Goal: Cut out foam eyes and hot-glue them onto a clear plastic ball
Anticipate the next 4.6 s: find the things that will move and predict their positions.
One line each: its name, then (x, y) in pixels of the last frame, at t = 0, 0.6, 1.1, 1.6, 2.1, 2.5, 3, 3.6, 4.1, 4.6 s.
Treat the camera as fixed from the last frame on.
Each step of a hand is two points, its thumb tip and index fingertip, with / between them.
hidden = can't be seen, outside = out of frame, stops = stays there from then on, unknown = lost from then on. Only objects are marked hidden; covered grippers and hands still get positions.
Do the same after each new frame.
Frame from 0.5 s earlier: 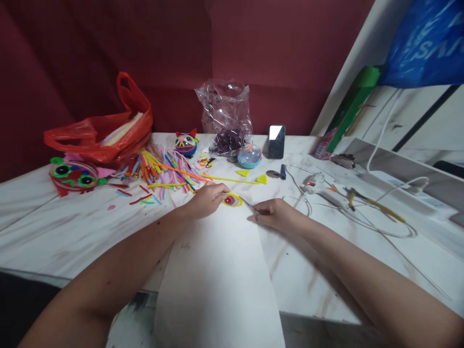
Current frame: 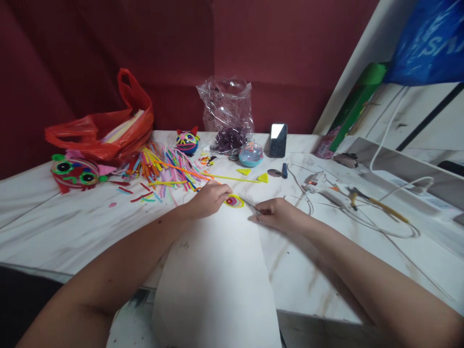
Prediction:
small metal scissors: (254, 209) (255, 211) (265, 200) (268, 196) (271, 197) (274, 197) (274, 198) (277, 201) (279, 205) (279, 209)
white paper sheet: (218, 271) (216, 273) (222, 258) (222, 247) (221, 251) (222, 252) (222, 254) (222, 259) (221, 266) (219, 271)
yellow and pink foam eye: (234, 202) (236, 207) (244, 193) (246, 188) (251, 192) (254, 194) (256, 196) (259, 201) (260, 207) (261, 213)
yellow and pink foam eye: hidden hidden (218, 190) (220, 184) (223, 185) (226, 187) (228, 188) (231, 192) (233, 196) (234, 199)
left hand: (228, 194)/(232, 198) (231, 198)/(234, 204) (215, 178)/(211, 178) (214, 183)/(208, 175) (216, 183)/(211, 176) (219, 184)/(213, 178) (221, 186)/(214, 180) (225, 189)/(218, 183) (226, 192)/(222, 187) (229, 194)/(223, 189)
right hand: (250, 219)/(270, 219) (253, 221)/(264, 225) (261, 209)/(278, 210) (266, 206)/(280, 208) (270, 208)/(278, 210) (278, 210)/(279, 212) (280, 211)/(275, 212) (285, 214)/(278, 215) (288, 218)/(286, 221) (286, 223)/(284, 222)

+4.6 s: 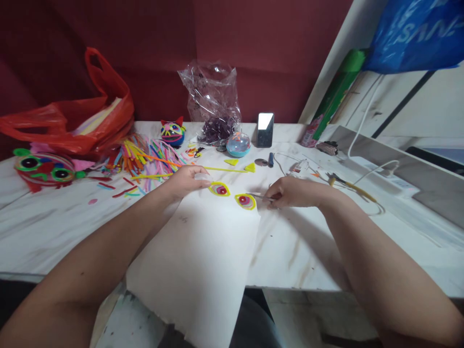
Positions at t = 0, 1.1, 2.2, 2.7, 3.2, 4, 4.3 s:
small metal scissors: (262, 197) (263, 201) (261, 197) (262, 174) (260, 181) (248, 185) (252, 178)
white paper sheet: (205, 259) (205, 267) (214, 258) (221, 223) (209, 233) (220, 220) (221, 220)
yellow and pink foam eye: (246, 201) (249, 208) (251, 201) (239, 168) (240, 180) (239, 163) (238, 164)
yellow and pink foam eye: (220, 189) (223, 196) (225, 189) (213, 165) (214, 172) (211, 161) (210, 163)
left hand: (214, 185)/(209, 180) (217, 191)/(213, 188) (216, 193)/(215, 181) (206, 176)/(203, 169) (205, 175)/(203, 171) (204, 169)/(201, 165) (203, 168)/(200, 164)
right hand: (269, 209)/(267, 209) (275, 211)/(275, 213) (272, 202)/(274, 205) (263, 186)/(262, 189) (262, 190)/(266, 194) (254, 199)/(250, 204) (252, 189)/(250, 193)

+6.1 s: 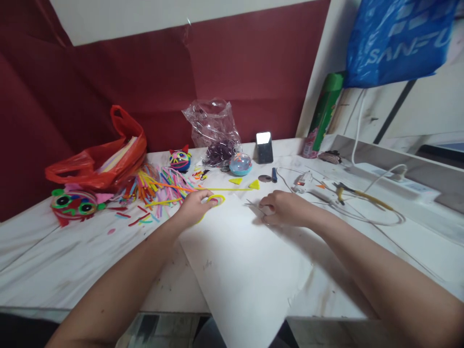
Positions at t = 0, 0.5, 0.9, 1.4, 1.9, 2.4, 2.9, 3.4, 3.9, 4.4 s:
small metal scissors: (257, 206) (254, 210) (252, 211) (251, 213) (247, 213) (247, 215) (247, 216) (246, 217) stops
white paper sheet: (241, 259) (239, 264) (240, 266) (242, 273) (244, 277) (248, 279) (247, 281) (248, 284) (250, 288) (248, 289)
yellow and pink foam eye: (217, 200) (220, 202) (221, 203) (223, 206) (223, 207) (225, 208) (225, 209) (225, 211) (227, 215) (228, 216)
yellow and pink foam eye: (199, 218) hidden hidden hidden hidden (207, 226) (207, 227) (207, 229) (207, 233) (207, 234)
left hand: (219, 202)/(216, 203) (222, 204)/(221, 204) (223, 205)/(221, 206) (224, 207)/(222, 209) (225, 208)/(223, 210) (227, 210)/(224, 212) (227, 211)/(225, 213) (226, 213)/(226, 214) (228, 217)/(227, 218) (228, 218)/(228, 219)
right hand: (260, 222)/(262, 213) (261, 222)/(269, 223) (256, 224)/(264, 224) (251, 227)/(264, 227) (247, 229)/(264, 226) (245, 230)/(263, 225) (245, 231)/(260, 228) (243, 232)/(262, 226) (246, 230)/(265, 228) (247, 234)/(267, 227)

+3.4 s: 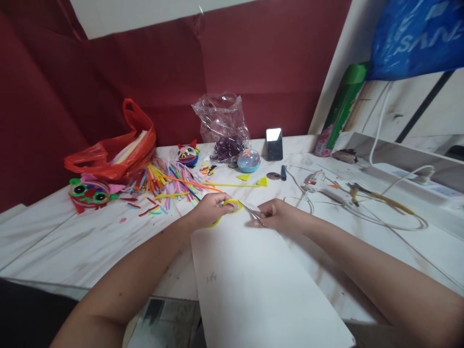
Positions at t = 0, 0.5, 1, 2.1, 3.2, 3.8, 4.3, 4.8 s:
small metal scissors: (254, 213) (257, 213) (256, 216) (256, 217) (256, 216) (256, 217) (266, 198) (259, 199)
white paper sheet: (254, 277) (256, 282) (254, 282) (255, 282) (255, 281) (255, 281) (255, 278) (265, 264)
right hand: (250, 227)/(270, 222) (254, 225)/(273, 224) (254, 229)/(275, 223) (256, 231)/(274, 225) (255, 229)/(275, 223) (254, 230)/(273, 223) (259, 209)/(268, 212) (259, 213)/(272, 209)

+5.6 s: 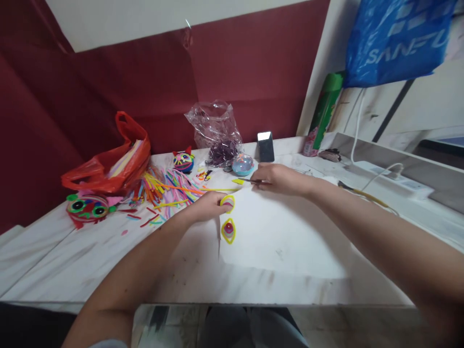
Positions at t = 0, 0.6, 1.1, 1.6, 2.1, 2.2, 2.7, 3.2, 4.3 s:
small metal scissors: (254, 181) (263, 214) (255, 228) (254, 227) (258, 226) (258, 225) (260, 228) (266, 223) (244, 227)
white paper sheet: (284, 228) (234, 177) (239, 184) (240, 186) (239, 194) (238, 195) (238, 195) (233, 199) (231, 197)
yellow and pink foam eye: (227, 203) (221, 209) (234, 206) (239, 212) (241, 216) (241, 217) (241, 216) (226, 216) (221, 220)
yellow and pink foam eye: (229, 230) (244, 211) (256, 206) (262, 209) (262, 208) (262, 207) (263, 210) (250, 220) (241, 226)
left hand: (232, 210)/(227, 210) (225, 210)/(224, 209) (236, 201)/(231, 201) (241, 206)/(237, 210) (245, 210)/(241, 213) (245, 211)/(240, 213) (246, 213)/(238, 216) (232, 214)/(232, 208) (226, 216)/(226, 213)
right hand: (255, 185)/(254, 187) (254, 219)/(256, 224) (248, 228)/(255, 244) (248, 226)/(254, 244) (251, 226)/(263, 241) (251, 226)/(264, 242) (251, 232)/(267, 243) (259, 231)/(276, 241) (243, 231)/(248, 242)

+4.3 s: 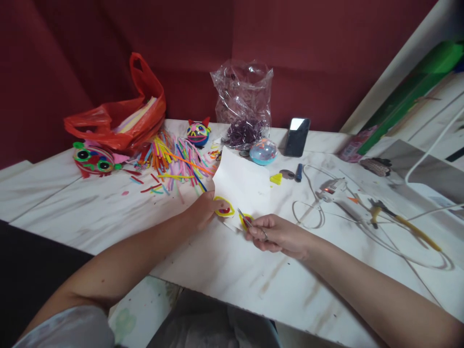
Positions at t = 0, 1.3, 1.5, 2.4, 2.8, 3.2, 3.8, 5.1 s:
small metal scissors: (250, 224) (248, 225) (247, 224) (245, 220) (246, 217) (245, 219) (241, 212) (252, 187)
white paper sheet: (243, 186) (245, 189) (245, 190) (242, 189) (243, 189) (244, 190) (239, 190) (244, 210)
yellow and pink foam eye: (224, 209) (224, 212) (225, 212) (226, 213) (226, 209) (228, 212) (226, 212) (218, 188)
yellow and pink foam eye: (246, 221) (244, 231) (245, 231) (247, 232) (248, 230) (248, 233) (249, 231) (253, 245)
left hand: (232, 206)/(232, 201) (233, 212)/(231, 209) (233, 212)/(233, 209) (231, 211)/(229, 211) (231, 206)/(230, 207) (231, 209)/(229, 210) (230, 209)/(226, 211) (221, 187)/(218, 185)
right hand: (248, 230)/(250, 241) (243, 234)/(255, 244) (242, 235)/(256, 242) (239, 228)/(258, 229) (240, 225)/(254, 228) (240, 223)/(260, 220) (234, 220)/(251, 216) (239, 196)/(245, 196)

